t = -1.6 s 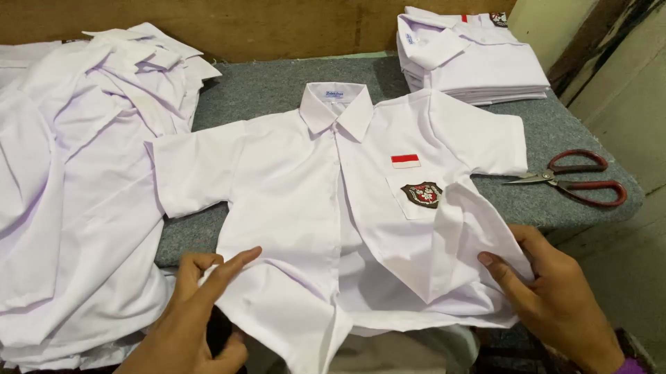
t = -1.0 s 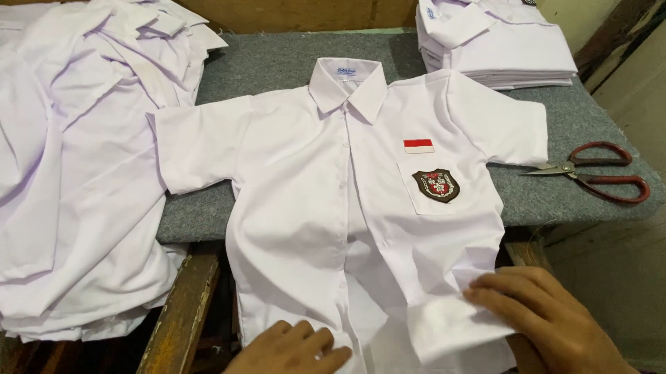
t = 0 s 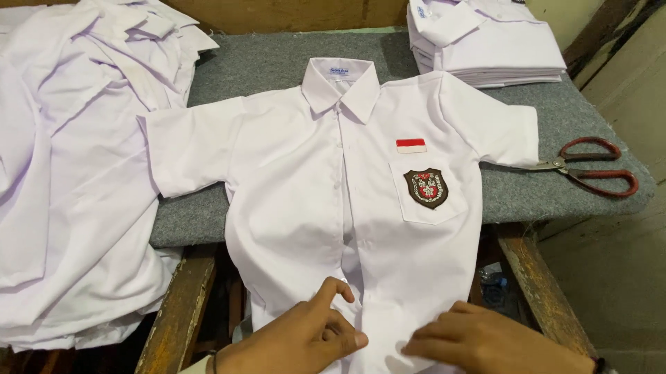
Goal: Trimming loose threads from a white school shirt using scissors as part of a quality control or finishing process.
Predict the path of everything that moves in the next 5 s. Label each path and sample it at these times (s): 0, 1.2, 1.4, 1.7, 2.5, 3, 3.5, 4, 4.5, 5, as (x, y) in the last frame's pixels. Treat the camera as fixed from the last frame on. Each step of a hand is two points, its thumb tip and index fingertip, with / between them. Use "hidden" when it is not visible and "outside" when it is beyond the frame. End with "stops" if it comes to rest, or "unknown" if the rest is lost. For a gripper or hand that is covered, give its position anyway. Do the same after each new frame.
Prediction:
left hand: (362, 338)/(352, 312) (214, 163)/(207, 131) (274, 170)/(270, 135) (290, 191)/(290, 164) (288, 195)/(288, 170) (288, 193)/(288, 171) (288, 194)/(288, 172) (287, 193)/(288, 163) (287, 198)/(289, 169) (294, 191)/(297, 158)
right hand: outside/(400, 352) (535, 130)/(526, 120) (456, 135)/(454, 111) (415, 168)/(412, 148) (418, 167)/(413, 150) stops

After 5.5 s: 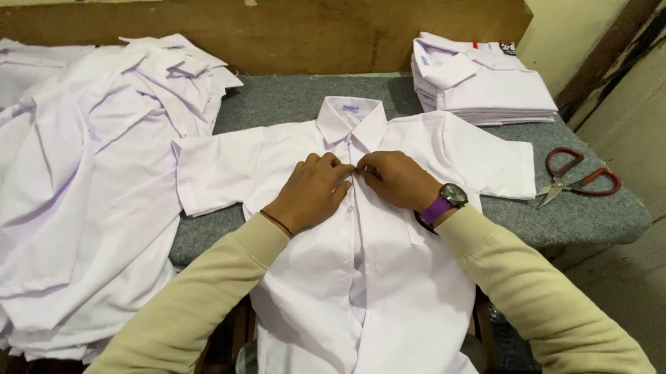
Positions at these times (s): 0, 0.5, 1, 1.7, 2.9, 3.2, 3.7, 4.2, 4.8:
left hand: (346, 184)/(352, 171) (348, 190)/(349, 184) (359, 191)/(358, 188) (349, 193)/(354, 176) (351, 174)/(355, 171) (354, 179)/(360, 170) (356, 174)/(357, 163) (351, 177)/(361, 150) (348, 167)/(364, 154)
right hand: (365, 174)/(359, 170) (361, 175)/(354, 170) (364, 168)/(357, 162) (358, 168)/(361, 167) (361, 170)/(367, 171) (361, 166)/(366, 171) (365, 163)/(365, 169) (363, 174)/(360, 172) (506, 141)/(499, 128)

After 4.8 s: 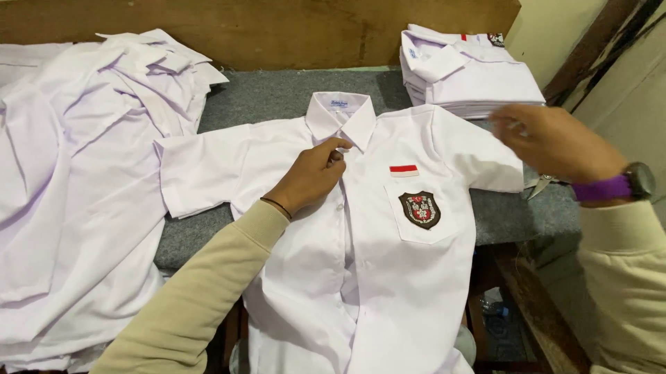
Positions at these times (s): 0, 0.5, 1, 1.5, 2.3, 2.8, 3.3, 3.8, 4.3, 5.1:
red-handled scissors: (543, 184) (568, 181) (588, 197) (542, 191) (400, 171) (405, 178) (378, 194) (372, 201) (370, 200) (407, 171)
left hand: (336, 162)/(352, 148) (342, 162)/(345, 145) (344, 161)/(342, 148) (344, 169)/(344, 144) (343, 164)/(345, 138) (342, 164)/(342, 138) (344, 163)/(348, 147) (349, 162)/(350, 150) (349, 163)/(350, 152) (346, 164)/(347, 146)
right hand: (494, 136)/(488, 122) (584, 199)/(561, 171) (602, 210)/(600, 188) unknown

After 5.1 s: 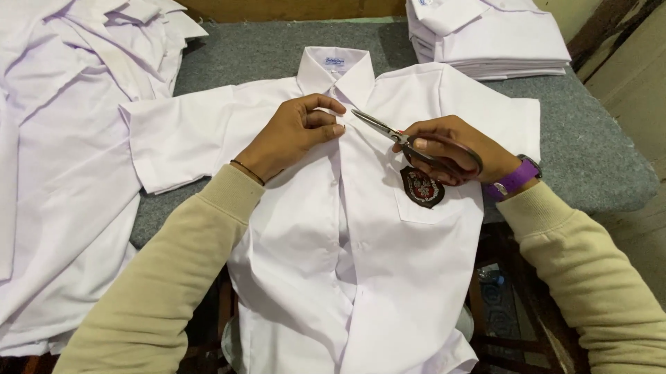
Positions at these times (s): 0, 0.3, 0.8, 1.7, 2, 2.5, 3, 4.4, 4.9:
red-handled scissors: (415, 144) (413, 152) (413, 153) (414, 160) (414, 160) (413, 161) (414, 161) (415, 160) (408, 139)
left hand: (342, 133)/(344, 112) (341, 134)/(342, 109) (339, 135)/(339, 107) (342, 142)/(344, 115) (342, 143)/(345, 116) (344, 143)/(348, 123) (345, 145)/(348, 125) (346, 144)/(346, 126) (344, 132)/(344, 121)
right hand: (413, 144)/(394, 151) (409, 150)/(394, 159) (409, 149)/(399, 166) (401, 149)/(409, 179) (399, 148)/(409, 182) (398, 153)/(406, 179) (403, 156)/(408, 182) (404, 158)/(390, 173) (411, 157)/(404, 135)

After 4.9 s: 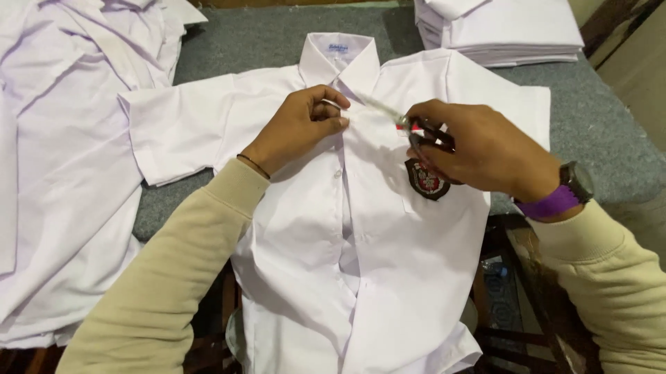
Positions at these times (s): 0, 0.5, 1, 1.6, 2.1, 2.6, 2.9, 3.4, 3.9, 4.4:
left hand: (347, 120)/(346, 109) (341, 121)/(344, 97) (340, 122)/(343, 97) (341, 122)/(341, 99) (341, 123)/(341, 101) (343, 123)/(338, 99) (343, 126)/(340, 100) (343, 135)/(345, 110) (348, 133)/(343, 113) (349, 135)/(342, 109)
right hand: (416, 146)/(408, 123) (420, 154)/(403, 124) (420, 155)/(405, 124) (427, 155)/(412, 123) (421, 159)/(407, 126) (425, 156)/(408, 127) (425, 154)/(409, 127) (430, 146)/(410, 124) (432, 136)/(411, 119) (429, 143)/(412, 121)

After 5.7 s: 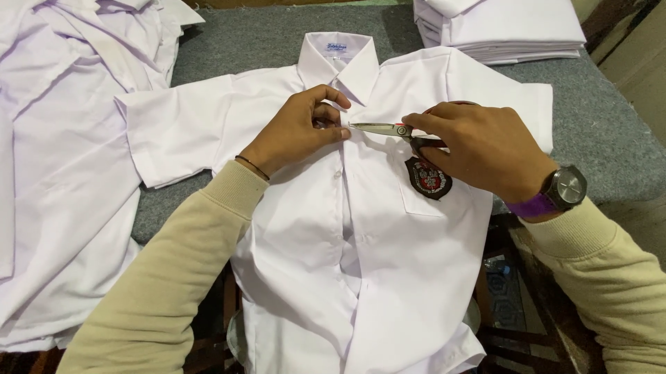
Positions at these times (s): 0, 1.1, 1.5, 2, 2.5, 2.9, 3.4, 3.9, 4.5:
left hand: (345, 135)/(349, 107) (351, 134)/(353, 125) (354, 144)/(353, 125) (351, 137)/(348, 120) (349, 130)/(353, 119) (347, 125)/(352, 119) (351, 127)/(354, 120) (349, 124)/(352, 124) (350, 130)/(352, 121)

